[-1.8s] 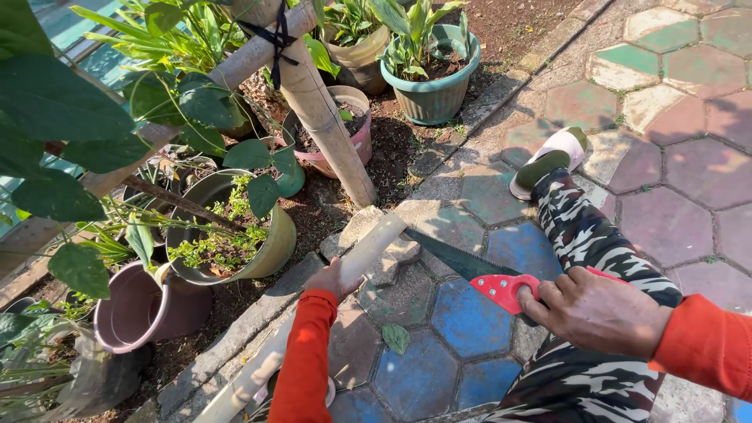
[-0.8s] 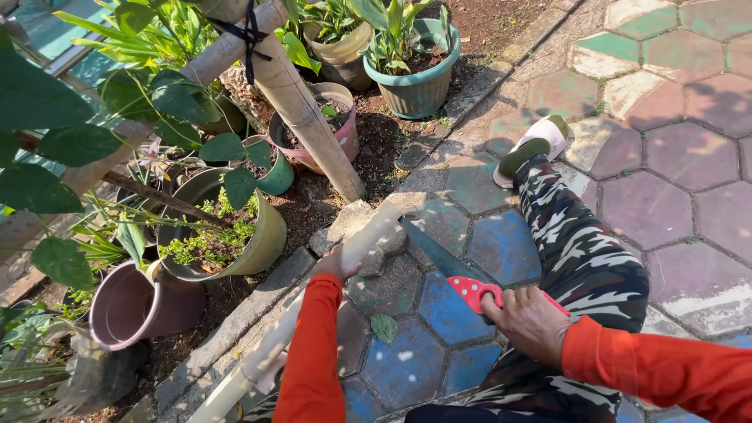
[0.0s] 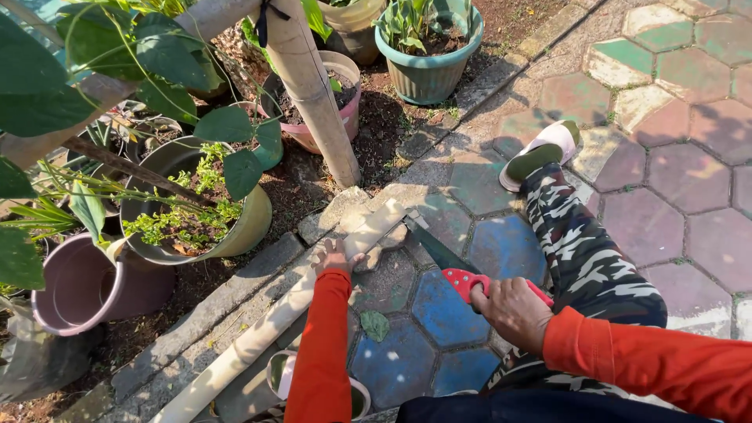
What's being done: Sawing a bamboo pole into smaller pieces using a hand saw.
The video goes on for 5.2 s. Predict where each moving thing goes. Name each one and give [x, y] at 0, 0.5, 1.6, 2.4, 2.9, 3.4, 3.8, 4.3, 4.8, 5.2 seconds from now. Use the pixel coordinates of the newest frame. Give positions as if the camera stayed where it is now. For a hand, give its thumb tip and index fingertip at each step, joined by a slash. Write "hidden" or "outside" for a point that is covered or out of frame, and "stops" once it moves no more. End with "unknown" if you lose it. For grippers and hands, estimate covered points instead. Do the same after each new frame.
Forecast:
hand saw with red handle: [461, 277] [452, 238] [520, 205] [542, 197] [517, 209] [550, 204] [515, 210] [497, 206] [480, 205] [396, 249]
long pale bamboo pole: [280, 317] [285, 314] [398, 244] [398, 244] [398, 244] [398, 244] [244, 346] [214, 367] [247, 324] [234, 335]
small bamboo offcut: [417, 220] [417, 220] [436, 217] [431, 246] [428, 265] [529, 7] hidden hidden hidden hidden
left hand: [365, 256]/[341, 242] [365, 255]/[341, 242] [426, 233]/[418, 210] [420, 183]/[413, 171] [415, 265]/[412, 246] [479, 160]/[487, 124] [330, 275]/[301, 234] [305, 307]/[285, 280] [346, 262]/[330, 238] [325, 275]/[294, 262]
right hand: [494, 303]/[484, 285] [481, 272]/[476, 257] [527, 255]/[531, 234] [544, 247]/[546, 232] [521, 258]/[523, 242] [542, 251]/[547, 234] [525, 252]/[524, 240] [508, 241]/[509, 230] [493, 248]/[497, 237] [421, 290]/[426, 268]

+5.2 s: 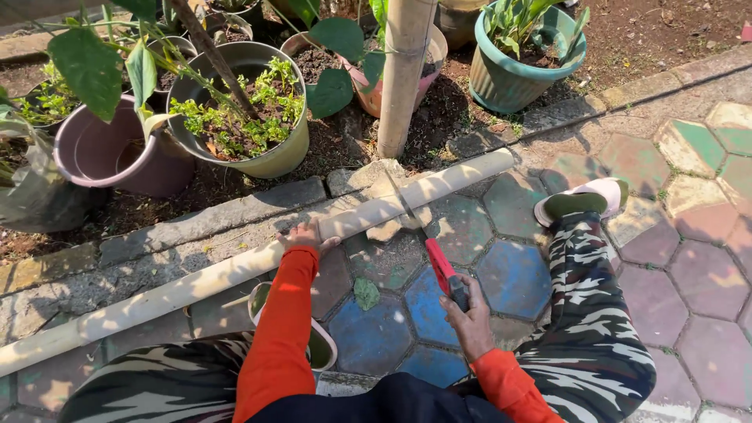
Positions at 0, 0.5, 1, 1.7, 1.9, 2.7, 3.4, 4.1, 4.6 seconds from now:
hand saw with red handle: [432, 248] [426, 258] [423, 258] [418, 262] [418, 262] [417, 263] [421, 261] stops
long pale bamboo pole: [247, 267] [238, 267] [251, 263] [247, 264] [247, 264] [256, 258] [251, 259] [202, 278] [225, 270]
right hand: [443, 298]/[453, 278] [430, 302]/[437, 296] [428, 299]/[434, 299] stops

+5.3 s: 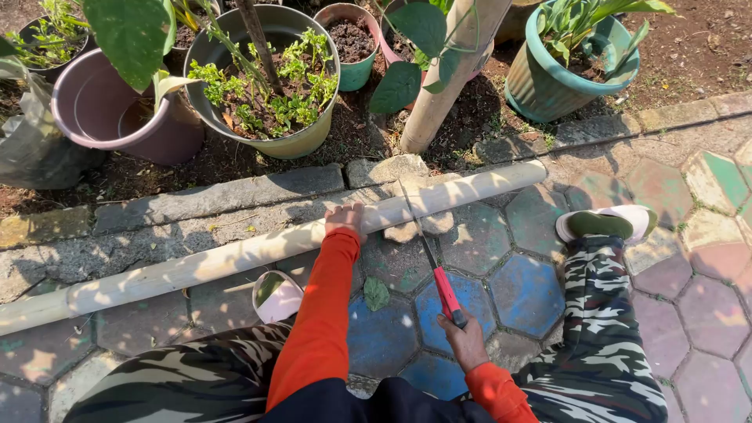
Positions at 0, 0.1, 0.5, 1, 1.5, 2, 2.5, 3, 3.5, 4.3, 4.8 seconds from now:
hand saw with red handle: [439, 274] [438, 273] [431, 268] [427, 250] [420, 237] [430, 250] [436, 276] [435, 270] [433, 263] [426, 244] [430, 266]
right hand: [438, 316]/[443, 309] [437, 314]/[442, 308] [431, 305]/[439, 298] [430, 296]/[436, 296] [426, 285]/[433, 286] [429, 291]/[434, 290] [435, 310]/[441, 307] [434, 302]/[439, 296] [430, 302]/[437, 296] [426, 284]/[433, 282] [428, 297]/[436, 291]

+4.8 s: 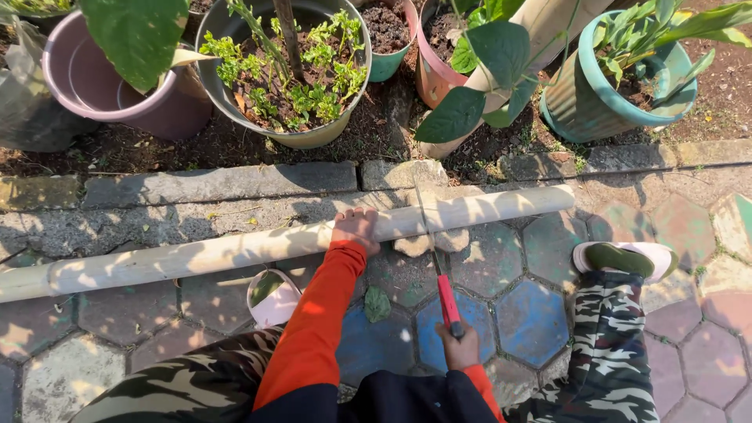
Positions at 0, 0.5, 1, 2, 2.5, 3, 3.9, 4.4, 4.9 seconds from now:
hand saw with red handle: [443, 280] [446, 284] [443, 274] hidden hidden [444, 199] [447, 214] [453, 242] [459, 255]
long pale bamboo pole: [270, 246] [271, 243] [271, 241] [193, 298] [193, 298] [193, 298] [270, 255] [276, 259] [283, 262]
left hand: [370, 239]/[367, 216] [373, 239]/[369, 217] [374, 241]/[371, 216] [145, 161]/[130, 132] [76, 246]/[55, 225] [59, 335]/[37, 313] [402, 221]/[372, 213] [407, 228]/[376, 229] [409, 229]/[375, 229]

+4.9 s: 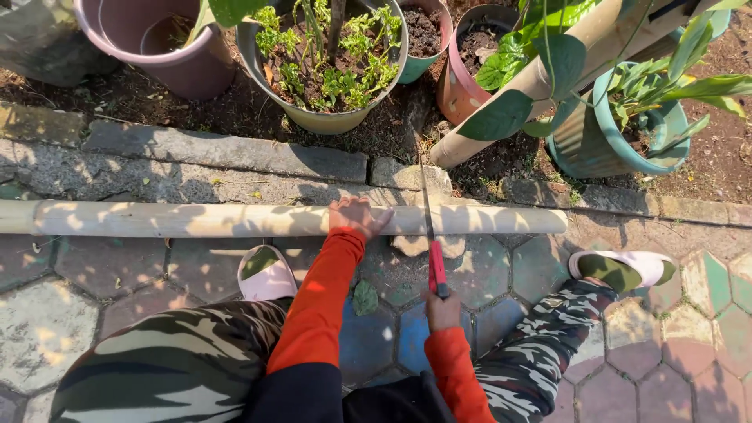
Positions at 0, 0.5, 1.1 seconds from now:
hand saw with red handle: [435, 247] [434, 244] [428, 208]
right hand: [424, 286]/[430, 292] [423, 285]/[429, 291] [419, 253]/[426, 259]

